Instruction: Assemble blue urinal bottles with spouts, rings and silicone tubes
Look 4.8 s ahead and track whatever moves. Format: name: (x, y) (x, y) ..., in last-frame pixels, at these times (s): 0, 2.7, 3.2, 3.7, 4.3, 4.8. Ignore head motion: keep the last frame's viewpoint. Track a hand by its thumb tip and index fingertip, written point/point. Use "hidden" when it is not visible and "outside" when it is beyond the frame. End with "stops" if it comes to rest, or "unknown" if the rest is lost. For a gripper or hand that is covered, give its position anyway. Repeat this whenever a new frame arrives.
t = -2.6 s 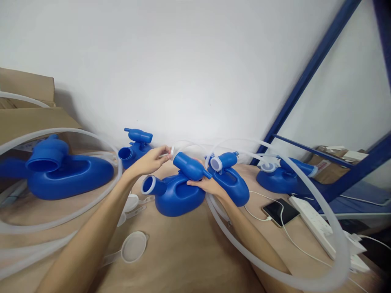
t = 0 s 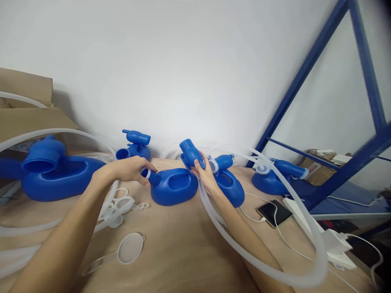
blue urinal bottle: (174, 187) (164, 177) (171, 176) (172, 177) (174, 179) (175, 180)
long silicone tube with cap: (309, 220) (253, 215) (241, 202) (235, 210) (233, 207) (232, 204)
left hand: (149, 185)/(156, 174) (111, 166)/(132, 151) (135, 164)/(150, 154) (153, 166)/(156, 154) (159, 170)/(165, 164) (163, 176)/(164, 158)
right hand: (196, 157)/(199, 149) (169, 174)/(170, 168) (196, 146)/(190, 149) unknown

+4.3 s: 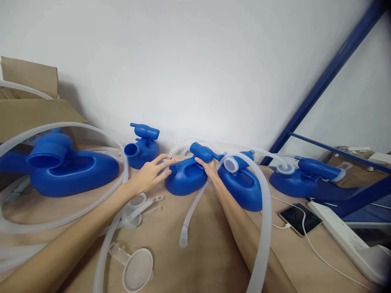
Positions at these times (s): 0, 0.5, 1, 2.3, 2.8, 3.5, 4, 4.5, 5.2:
long silicone tube with cap: (266, 220) (266, 215) (280, 218) (269, 221) (274, 222) (278, 218) (279, 218) (278, 217) (277, 222)
left hand: (170, 168)/(176, 161) (174, 174)/(175, 155) (175, 174)/(179, 166) (170, 174)/(168, 162) (168, 169)/(173, 167) (165, 167)/(171, 169) (173, 173)/(176, 167) (172, 169)/(178, 158) (175, 168)/(171, 171)
right hand: (196, 156)/(199, 150) (196, 157)/(203, 148) (198, 158)/(204, 151) stops

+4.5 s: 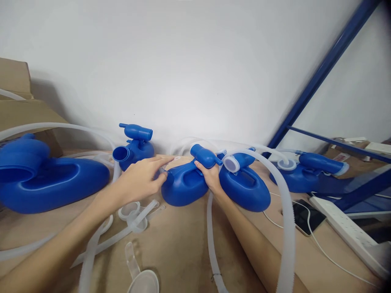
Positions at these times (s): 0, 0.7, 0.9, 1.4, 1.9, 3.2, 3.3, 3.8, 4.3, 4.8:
blue urinal bottle: (185, 186) (186, 185) (185, 186) (185, 187) (184, 188) (203, 191) stops
blue spout cup: (203, 156) (203, 157) (203, 158) (201, 157) (199, 155) (213, 142) (215, 140) (253, 118) (217, 121) (244, 163)
white ring: hidden hidden hidden hidden hidden hidden hidden (245, 81) (221, 75) (286, 144)
long silicone tube with cap: (289, 224) (286, 228) (286, 228) (283, 228) (285, 227) (286, 237) (293, 243) (297, 252) (299, 256) (366, 281)
left hand: (168, 173)/(174, 160) (171, 172)/(167, 174) (171, 171)/(165, 174) (171, 171)/(165, 174) (169, 169)/(164, 175) (218, 252)/(225, 251) (229, 221)/(241, 225) (198, 167)/(207, 148) (213, 162)/(194, 133) (206, 172)/(214, 153)
right hand: (196, 161)/(204, 150) (194, 161)/(204, 150) (195, 161)/(204, 151) (193, 162)/(204, 149) (194, 158)/(202, 147) (207, 147)/(216, 137) (212, 145)/(219, 131) (238, 140)/(263, 103) (206, 159)/(231, 114) (264, 146)/(267, 99)

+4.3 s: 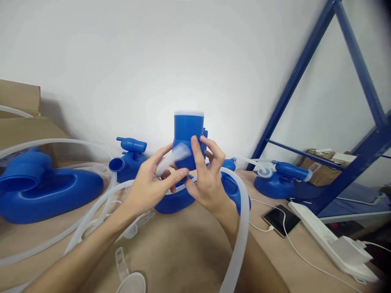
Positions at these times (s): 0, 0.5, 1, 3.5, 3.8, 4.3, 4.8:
blue spout cup: (189, 140) (211, 169) (226, 158) hidden (256, 162) (259, 163) (244, 166)
white ring: (189, 113) (235, 155) (259, 150) hidden (304, 169) (314, 173) (293, 176)
long silicone tube with cap: (243, 232) (273, 239) (278, 239) (233, 240) (240, 237) (240, 233) (234, 231)
left hand: (189, 169)/(178, 147) (184, 176)/(192, 162) (179, 163)/(170, 179) (194, 179)/(184, 210) (188, 177)/(183, 169) (185, 159)/(191, 155) (187, 166)/(190, 174)
right hand: (185, 166)/(191, 138) (218, 157)/(225, 125) (240, 141)/(243, 139) unknown

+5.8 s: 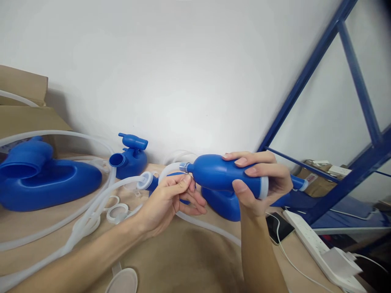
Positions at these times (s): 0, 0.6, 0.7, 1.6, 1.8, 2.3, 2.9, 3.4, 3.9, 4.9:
blue urinal bottle: (171, 187) (171, 187) (171, 187) (171, 187) (171, 187) (171, 187) (171, 187) (171, 187) (190, 192) (180, 196)
blue spout cup: (225, 175) (220, 176) (226, 175) (220, 175) (223, 175) (229, 173) (224, 170) (171, 151) (178, 158) (179, 168)
white ring: (264, 188) (256, 196) (265, 188) (258, 188) (262, 187) (268, 182) (260, 170) (177, 134) (184, 145) hidden
long silicone tube with cap: (223, 233) (223, 232) (223, 234) (222, 237) (223, 239) (223, 238) (221, 240) (266, 242) (274, 251) (278, 247)
left hand: (199, 174)/(192, 191) (195, 175)/(187, 189) (195, 175)/(187, 190) (196, 174)/(187, 195) (197, 173)/(189, 193) (197, 174)/(191, 196) (180, 166)/(175, 159) (167, 157)/(165, 150) (173, 163)/(172, 157) (150, 200)/(143, 204)
right hand: (231, 176)/(246, 179) (222, 180)/(236, 185) (229, 177)/(243, 179) (228, 175)/(241, 177) (227, 174)/(240, 175) (238, 173)/(250, 172) (237, 165)/(245, 155) (187, 163)/(185, 156) (182, 173)/(186, 174) (186, 177)/(185, 177)

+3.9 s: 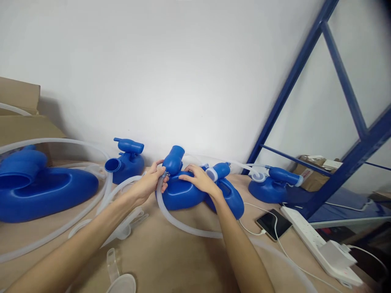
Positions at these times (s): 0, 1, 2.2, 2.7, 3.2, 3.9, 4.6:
blue urinal bottle: (185, 193) (177, 198) stops
blue spout cup: (173, 160) (175, 169) (177, 170) (184, 163) (177, 158) (154, 197) (161, 195)
white ring: (179, 146) hidden hidden (178, 152) (169, 146) (142, 200) hidden
long silicone tube with cap: (269, 247) (272, 243) (288, 229) (307, 228) (280, 252) (268, 233) (267, 226)
translucent lid with strap: (122, 285) (122, 285) (122, 285) hidden hidden (76, 184) (122, 174)
left hand: (168, 165)/(168, 160) (146, 203)/(140, 208) (129, 227)/(136, 217) unknown
right hand: (178, 175)/(183, 175) (182, 179)/(182, 179) (185, 172)/(179, 161) (191, 174)/(186, 159) (189, 174)/(182, 154) (159, 183)/(159, 158) (147, 203)/(149, 191)

